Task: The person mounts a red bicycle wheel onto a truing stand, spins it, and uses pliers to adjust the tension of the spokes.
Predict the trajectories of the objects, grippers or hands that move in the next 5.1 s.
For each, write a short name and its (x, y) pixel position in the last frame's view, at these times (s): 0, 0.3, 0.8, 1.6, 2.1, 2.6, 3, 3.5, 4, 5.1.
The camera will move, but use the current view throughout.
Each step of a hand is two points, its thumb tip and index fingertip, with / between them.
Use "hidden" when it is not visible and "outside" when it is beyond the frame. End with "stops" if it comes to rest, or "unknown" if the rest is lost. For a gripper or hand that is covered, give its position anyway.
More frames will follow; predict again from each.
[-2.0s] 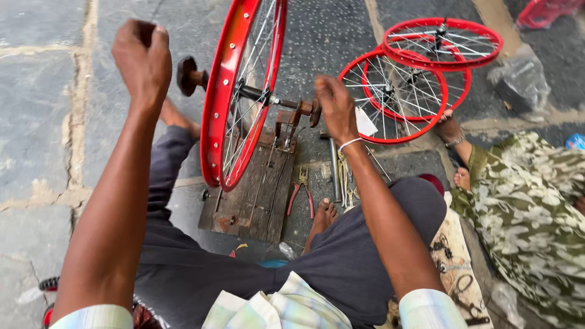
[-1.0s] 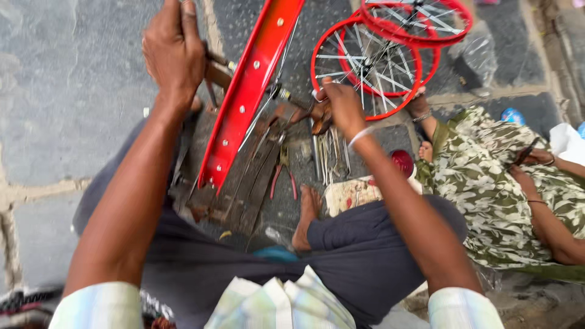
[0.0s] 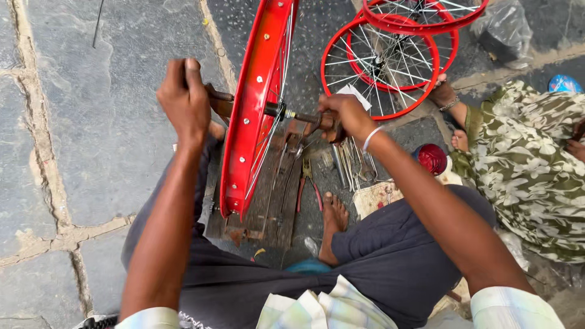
red spoked bicycle wheel: (259, 105) (259, 105) (259, 105) (259, 105) (259, 105) (259, 105) (259, 105) (259, 105) (259, 105) (251, 134)
dark brown screw knob: (190, 84) (190, 91) (189, 102) (203, 90) (191, 90) (182, 91) (194, 95) (188, 114) stops
rusty screw knob: (332, 125) (335, 120) (336, 128) (335, 126) (328, 125) (330, 119) (332, 126) (338, 138) stops
left hand: (195, 58)/(196, 68) (204, 54)/(196, 70) (193, 60)/(183, 74) (188, 61)/(192, 73) (186, 70)/(188, 78) (200, 73)/(192, 79) (178, 68)/(185, 80) (184, 154)/(183, 148) (191, 243)/(190, 235) (230, 248)/(210, 233)
right hand: (327, 93)/(325, 106) (329, 101)/(330, 104) (325, 116)/(326, 105) (319, 104)/(316, 114) (320, 113)/(323, 106) (314, 119)/(326, 102) (320, 104)/(324, 119) (308, 157)/(304, 156) (334, 146)/(332, 146) (305, 206)/(301, 200)

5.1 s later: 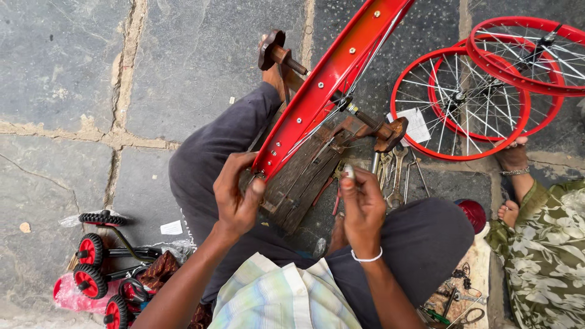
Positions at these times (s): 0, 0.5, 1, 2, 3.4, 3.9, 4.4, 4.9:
red spoked bicycle wheel: (329, 91) (333, 82) (336, 76) (334, 87) (350, 92) (350, 90) (351, 88) (346, 87)
round metal spoke key: (348, 173) (304, 144) (290, 148) (293, 148) (296, 143) (299, 139) (300, 137) (293, 134)
left hand: (266, 177)/(257, 158) (270, 159)/(268, 164) (265, 163)/(262, 165) (262, 168)/(260, 163) (282, 144)/(281, 129) (286, 137)/(282, 131) (284, 135)/(278, 127) (274, 137)/(270, 132)
right hand: (344, 181)/(343, 175) (297, 156)/(309, 131) (294, 163)/(298, 146) (286, 164)/(291, 142) (291, 148)/(307, 142) (296, 140)/(309, 126) (292, 137)/(306, 131) (292, 135)/(301, 127)

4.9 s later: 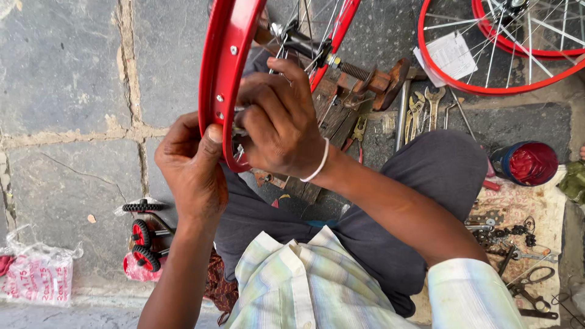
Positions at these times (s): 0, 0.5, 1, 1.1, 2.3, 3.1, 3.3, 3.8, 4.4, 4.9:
red spoked bicycle wheel: (294, 41) (303, 41) (296, 43) (297, 45) (307, 42) (297, 46) (299, 44) (302, 40) (306, 44) (301, 46)
round metal spoke key: (239, 119) (281, 115) (241, 120) (241, 142) (242, 124) (232, 122) (229, 112) (231, 123) (243, 106) (238, 111)
left hand: (215, 128)/(219, 120) (228, 168)/(232, 154) (220, 164)/(222, 153) (219, 163)/(216, 149) (224, 143)/(226, 121) (209, 132)/(206, 114) (211, 129)/(212, 112) (211, 124)/(206, 110) (214, 121)/(208, 103) (209, 127)/(200, 105)
right hand: (241, 119)/(244, 110) (274, 133)/(283, 115) (253, 145)/(238, 121) (256, 163)/(226, 121) (236, 128)/(245, 113) (238, 121)/(234, 97) (239, 120)/(244, 109) (228, 117)/(232, 99) (239, 127)/(251, 87) (247, 132)/(236, 89)

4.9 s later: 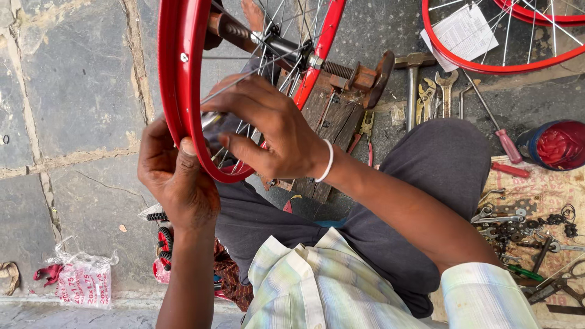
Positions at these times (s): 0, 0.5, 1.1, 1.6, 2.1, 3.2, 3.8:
round metal spoke key: (211, 123) (204, 130) (256, 141) (233, 140) (230, 124) (225, 123) (235, 127)
left hand: (185, 142)/(177, 119) (183, 147)/(187, 134) (215, 167)/(215, 158) (213, 153)/(218, 140) (205, 143)/(212, 115) (203, 124)/(212, 108) (209, 150)/(212, 138)
right hand: (224, 143)/(206, 102) (205, 143)/(208, 124) (258, 156)/(263, 134) (255, 161)/(221, 129) (231, 133)/(241, 127) (230, 121)/(234, 111) (239, 139)/(247, 122)

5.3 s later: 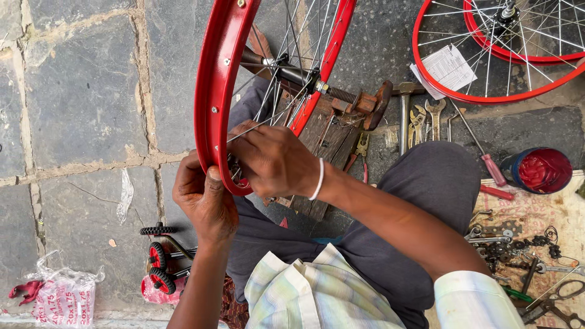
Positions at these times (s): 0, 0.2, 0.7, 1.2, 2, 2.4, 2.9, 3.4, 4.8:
red spoked bicycle wheel: (282, 71) (285, 74) (287, 67) (282, 73) (278, 69) (276, 61) (271, 83) (282, 75) (285, 66)
round metal spoke key: (232, 160) (239, 165) (237, 147) (231, 150) (227, 146) (268, 147) (229, 184) (233, 170) (268, 147)
left hand: (213, 171)/(214, 157) (217, 172)/(219, 158) (216, 161)/(218, 142) (210, 160)/(215, 144) (207, 156)/(212, 142) (231, 184)/(237, 170) (216, 202)/(220, 182) (211, 185)/(221, 170) (229, 190)/(240, 172)
right hand: (236, 165)/(219, 143) (244, 174)/(234, 150) (235, 154)/(239, 135) (234, 162)/(238, 147) (227, 160)/(231, 139) (267, 166)/(273, 150) (247, 202)/(224, 170) (232, 192)/(220, 162) (268, 164)/(275, 147)

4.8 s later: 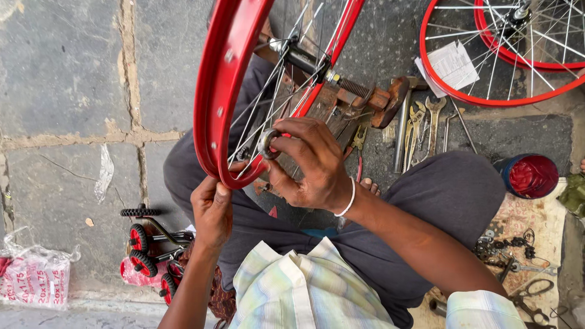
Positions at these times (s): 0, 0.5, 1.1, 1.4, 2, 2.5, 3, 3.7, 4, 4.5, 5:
red spoked bicycle wheel: (291, 57) (289, 62) (303, 63) (297, 63) (296, 66) (298, 55) (295, 54) (288, 60) (284, 62) (294, 65) (294, 53)
round metal spoke key: (270, 143) (235, 151) (240, 132) (232, 126) (233, 123) (253, 122) (241, 131) (233, 137) (237, 138) (242, 139) (243, 148)
left hand: (224, 184)/(236, 165) (216, 181)/(221, 161) (216, 149)/(222, 128) (204, 140)/(212, 121) (208, 138)/(215, 118) (214, 144)/(220, 134) (208, 144)/(215, 133) (209, 137)/(217, 123) (207, 137)/(219, 123) (219, 143)/(219, 130) (215, 162)/(215, 155)
right hand: (268, 160)/(277, 144) (243, 168)/(234, 148) (240, 140)/(252, 129) (227, 136)/(239, 121) (231, 142)/(245, 131) (248, 145)/(260, 126) (255, 153)/(239, 110) (244, 146)/(241, 120) (235, 147)/(236, 136) (248, 136)/(252, 126) (242, 164)/(244, 140)

